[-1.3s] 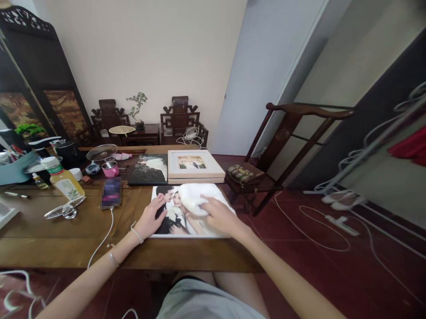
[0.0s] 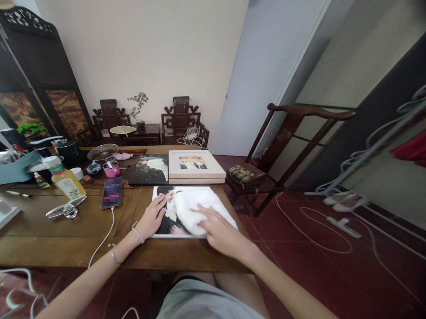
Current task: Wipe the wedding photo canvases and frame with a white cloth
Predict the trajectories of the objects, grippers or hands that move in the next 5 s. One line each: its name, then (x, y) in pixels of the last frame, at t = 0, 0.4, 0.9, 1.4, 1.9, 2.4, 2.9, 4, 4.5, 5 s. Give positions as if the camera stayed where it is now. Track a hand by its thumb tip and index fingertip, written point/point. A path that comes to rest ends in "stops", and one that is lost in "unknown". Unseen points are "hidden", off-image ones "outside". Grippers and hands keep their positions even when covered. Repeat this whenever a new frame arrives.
white fluffy cloth: (202, 209) (203, 219) (199, 205) (196, 209) (192, 213) (197, 200) (186, 225) (209, 192) (217, 234) (206, 194)
left hand: (165, 209)/(170, 199) (164, 209)/(170, 199) (164, 209)/(170, 199) (164, 208)/(169, 199) (163, 208)/(169, 198) (164, 209)/(170, 199) (159, 198)/(163, 194) (165, 207)/(172, 199) stops
right hand: (212, 234)/(195, 231) (216, 251)/(196, 245) (204, 225)/(191, 222) (201, 229)/(188, 226) (198, 234)/(184, 229) (200, 218)/(189, 215) (203, 248)/(187, 244) (221, 204)/(210, 203) (237, 266)/(219, 266) (214, 209)/(202, 204)

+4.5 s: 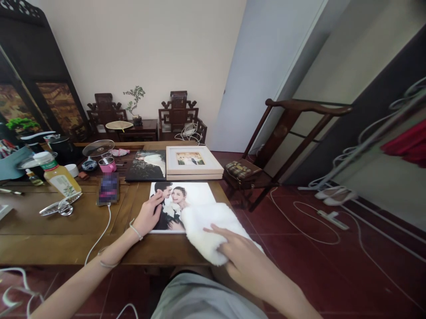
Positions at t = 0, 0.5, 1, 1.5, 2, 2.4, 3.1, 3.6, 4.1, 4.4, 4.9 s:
white fluffy cloth: (214, 229) (203, 189) (208, 229) (199, 192) (204, 216) (197, 192) (193, 189) (198, 228) (188, 187) (188, 202) (195, 202)
right hand: (234, 259)/(217, 259) (212, 204)/(199, 200) (230, 260)/(213, 262) (200, 211)/(189, 206) (191, 239)/(193, 238) (186, 208)/(184, 204) (182, 205)/(181, 201) (193, 255)/(187, 254) (177, 197)/(178, 197) (183, 223)/(177, 220) (187, 217)/(184, 213)

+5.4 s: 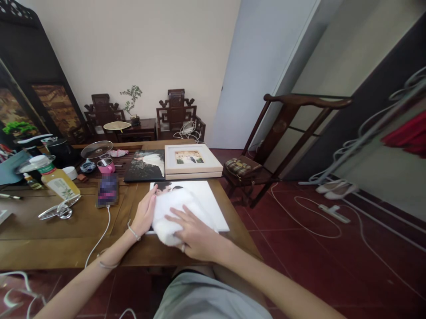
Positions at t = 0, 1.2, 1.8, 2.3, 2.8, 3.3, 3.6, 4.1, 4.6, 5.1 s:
white fluffy cloth: (180, 214) (186, 186) (212, 219) (199, 186) (211, 220) (200, 187) (208, 217) (197, 191) (205, 227) (189, 187)
left hand: (155, 195)/(158, 186) (163, 206)/(170, 196) stops
right hand: (177, 245)/(172, 241) (184, 191)/(183, 192) (213, 243)/(212, 243) (199, 195)/(197, 197) (218, 241)/(216, 239) (192, 199)/(191, 197) (206, 238)/(209, 241) (191, 201)/(191, 203) (203, 252)/(206, 252) (181, 201)/(181, 198)

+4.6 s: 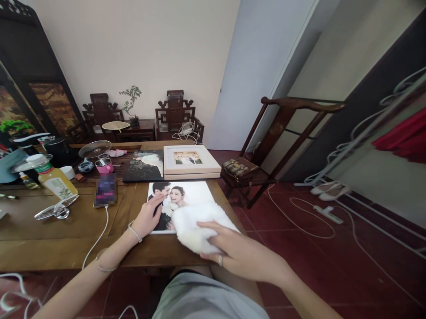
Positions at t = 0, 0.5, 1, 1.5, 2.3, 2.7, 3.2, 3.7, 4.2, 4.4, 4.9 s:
white fluffy cloth: (203, 227) (187, 188) (196, 226) (186, 187) (190, 209) (185, 185) (199, 228) (192, 193) (189, 219) (195, 196) (165, 186)
right hand: (202, 252)/(204, 252) (179, 201)/(180, 199) (189, 253)/(186, 250) (179, 200)/(178, 200) (186, 226)/(185, 223) (176, 194)/(176, 196) (196, 255)/(197, 256) (180, 205)/(179, 203) (190, 235)/(193, 234) (191, 205)/(192, 208) (161, 184)/(165, 192)

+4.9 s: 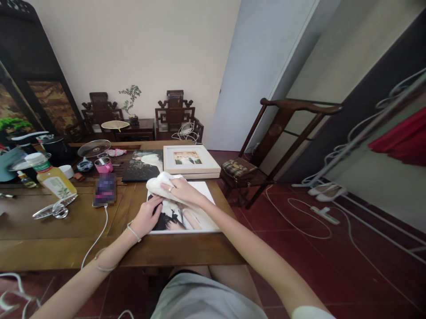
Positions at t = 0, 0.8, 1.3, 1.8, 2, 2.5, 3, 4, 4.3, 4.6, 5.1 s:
white fluffy cloth: (165, 185) (210, 224) (198, 187) (208, 222) (204, 218) (199, 194) (199, 214) (193, 206) (190, 187) (191, 211) (188, 191)
right hand: (161, 184)/(165, 192) (214, 242)/(214, 244) (196, 190)/(197, 196) (208, 240)/(212, 244) (205, 231)/(208, 238) (192, 201)/(195, 207) (198, 225)/(203, 232) (190, 212)/(194, 218) (185, 190)/(187, 196) (190, 223)/(195, 227) (183, 201)/(185, 200)

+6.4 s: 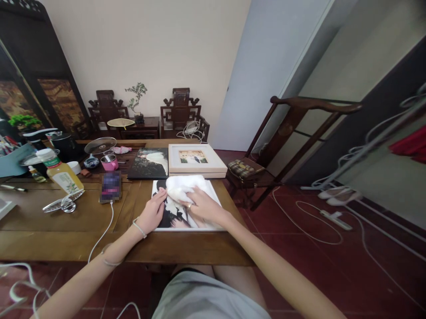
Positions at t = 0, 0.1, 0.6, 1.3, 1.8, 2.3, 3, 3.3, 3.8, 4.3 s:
white fluffy cloth: (186, 189) (188, 197) (202, 193) (195, 225) (203, 206) (231, 221) (241, 194) (215, 199) (214, 199) (209, 193)
white wedding couple photo canvas: (187, 205) (187, 205) (187, 205) (185, 208) (190, 199) (203, 188) (181, 203) (182, 205) stops
left hand: (164, 203)/(172, 193) (164, 203)/(172, 193) (164, 203)/(171, 193) (141, 183)/(145, 182) (135, 168)/(150, 161) (167, 188)/(169, 188) (157, 189)/(157, 192) (159, 191)/(159, 194) (167, 206)/(155, 195) (164, 203)/(164, 192)
right hand: (182, 200)/(180, 201) (185, 213)/(182, 212) (194, 201)/(194, 203) (212, 252)/(199, 253) (194, 228)/(190, 220) (235, 189)/(236, 184) (245, 218)/(235, 217) (225, 216)/(216, 223) (226, 220)/(213, 220) (212, 210)/(200, 205)

